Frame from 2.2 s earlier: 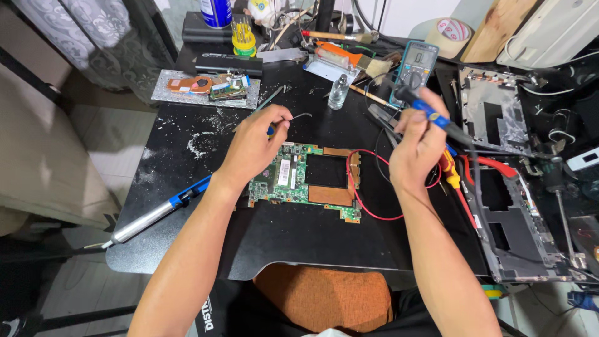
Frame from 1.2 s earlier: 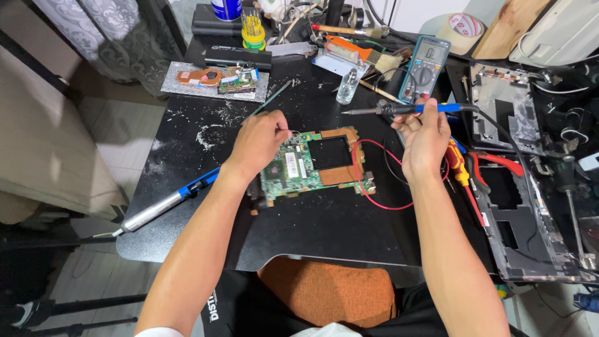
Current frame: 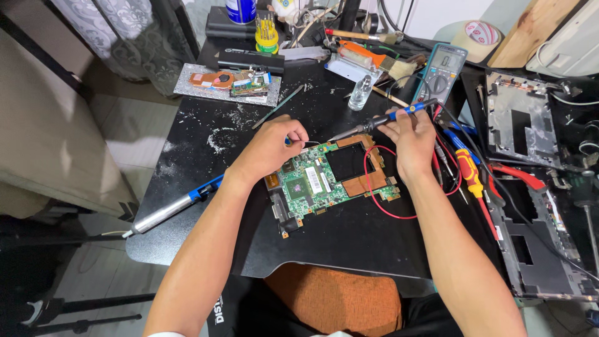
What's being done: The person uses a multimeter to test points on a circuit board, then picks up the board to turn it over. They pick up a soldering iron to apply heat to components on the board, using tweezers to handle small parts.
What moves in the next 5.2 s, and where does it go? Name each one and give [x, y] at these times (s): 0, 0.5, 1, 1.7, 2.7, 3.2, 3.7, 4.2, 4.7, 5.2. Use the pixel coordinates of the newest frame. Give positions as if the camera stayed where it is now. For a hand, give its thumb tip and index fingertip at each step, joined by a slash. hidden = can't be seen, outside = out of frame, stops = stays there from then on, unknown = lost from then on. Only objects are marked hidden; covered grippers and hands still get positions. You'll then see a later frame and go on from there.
blue soldering iron: [382, 120] [382, 117] [378, 113] [372, 115] [371, 116] [370, 117] [370, 117] [376, 115] [381, 114] [396, 109]
green circuit board: [326, 178] [326, 178] [326, 178] [326, 178] [326, 178] [326, 178] [326, 178] [325, 179] [327, 176] [334, 167]
blue and yellow solder wire spool: [288, 141] [288, 142] [288, 141] [290, 142] [291, 142] [290, 142] [290, 142] [289, 146] [293, 143] [299, 137]
left hand: [303, 147]/[303, 142] [301, 149]/[300, 143] [302, 147]/[304, 141] [304, 148]/[306, 141] [303, 149]/[306, 142] [303, 148]/[306, 141] [305, 149]/[307, 138] [310, 157]/[307, 138] [315, 161]/[313, 134] [320, 152]/[321, 122]
right hand: [402, 110]/[399, 109] [401, 106]/[431, 92] [393, 105]/[424, 88] [388, 105]/[417, 88] [386, 105]/[416, 88] [386, 106]/[416, 89] [389, 106]/[419, 90] [393, 108]/[421, 92] [401, 106]/[426, 93] [416, 103]/[443, 84]

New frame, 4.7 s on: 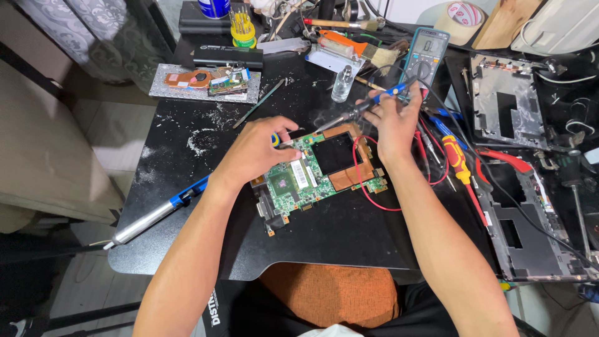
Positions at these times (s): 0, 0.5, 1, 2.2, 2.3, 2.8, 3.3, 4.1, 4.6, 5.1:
blue soldering iron: [367, 104] [381, 98] [379, 99] [381, 95] [380, 96] [380, 97] [374, 104] [368, 117] stops
left hand: [299, 157]/[296, 128] [302, 148]/[301, 116] [302, 148]/[299, 120] [302, 147]/[298, 125] [302, 147]/[298, 125] [303, 147]/[298, 126] [297, 156]/[293, 133] [289, 146]/[293, 139] stops
right hand: [386, 95]/[412, 80] [401, 90]/[428, 70] [400, 91]/[430, 70] [399, 87]/[435, 67] [398, 87]/[434, 68] [398, 87]/[434, 67] [392, 94]/[422, 79] [380, 107]/[407, 94] stops

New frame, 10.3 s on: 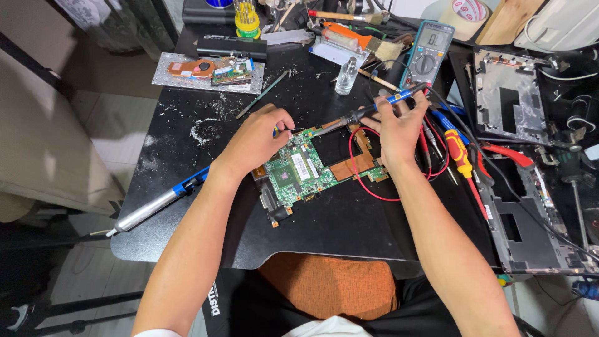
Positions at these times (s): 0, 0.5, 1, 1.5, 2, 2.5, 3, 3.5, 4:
blue soldering iron: [369, 110] [370, 110] [370, 110] [370, 110] [370, 110] [377, 106] [385, 101] [411, 90] [477, 71]
left hand: [289, 135]/[289, 129] [289, 135]/[290, 128] [289, 135]/[289, 129] [289, 135]/[289, 129] [288, 135]/[288, 129] [284, 132]/[288, 125] [279, 126]/[285, 125] [274, 110]/[280, 103] [307, 111]/[312, 105]
right hand: [381, 101]/[410, 87] [381, 102]/[410, 89] [382, 101]/[411, 89] [382, 100]/[411, 88] [381, 101]/[411, 89] [393, 94]/[419, 84] [405, 87]/[422, 85] [438, 82]/[452, 78] [509, 70]/[522, 67]

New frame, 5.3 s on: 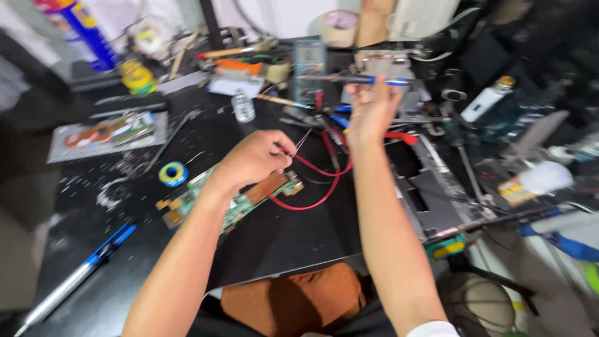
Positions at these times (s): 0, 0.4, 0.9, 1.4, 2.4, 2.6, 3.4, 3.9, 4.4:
blue soldering iron: [360, 80] [334, 81] [281, 111] [270, 116] [268, 117] [268, 118] [267, 118] [267, 117] [265, 125]
metal tweezers: [299, 144] [170, 134] [163, 157] [156, 165] [156, 169] [156, 170] [151, 171] [152, 172] [131, 159]
left hand: [290, 162]/[292, 154] [200, 158]/[152, 109] [192, 165]/[188, 161] [187, 170]/[183, 169] [190, 171]/[186, 176] [190, 171]/[186, 173] [190, 172]/[187, 174] [190, 172]/[188, 175] [164, 167]/[163, 168]
right hand: [382, 76]/[384, 83] [360, 74]/[364, 79] [298, 100]/[304, 103] [286, 105]/[292, 105] [282, 105]/[289, 105] [283, 105]/[289, 105] [283, 104]/[289, 106] [284, 105]/[289, 105] [274, 109]/[280, 109]

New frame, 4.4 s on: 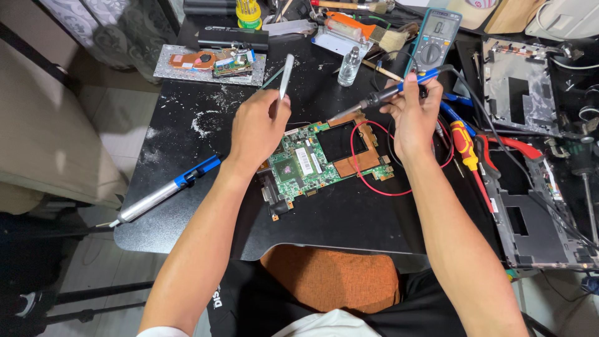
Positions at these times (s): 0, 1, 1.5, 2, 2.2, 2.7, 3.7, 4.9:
blue soldering iron: [391, 92] [402, 89] [401, 88] [402, 82] [387, 73] [386, 69] [400, 59] [396, 65]
metal tweezers: [285, 81] [303, 104] [303, 104] [303, 104] [303, 104] [311, 106] [293, 102] [296, 109]
left hand: [285, 100]/[282, 101] [311, 137]/[318, 132] [314, 139]/[319, 133] [297, 112]/[304, 100] [296, 100]/[295, 94] [302, 112]/[311, 104] [302, 118]/[299, 101] [304, 121]/[296, 107]
right hand: [412, 77]/[415, 79] [430, 77]/[430, 77] [430, 75]/[430, 77] [432, 75]/[435, 76] [411, 76]/[415, 74] [404, 79]/[406, 81] [429, 72]/[429, 73] [422, 75]/[424, 74]

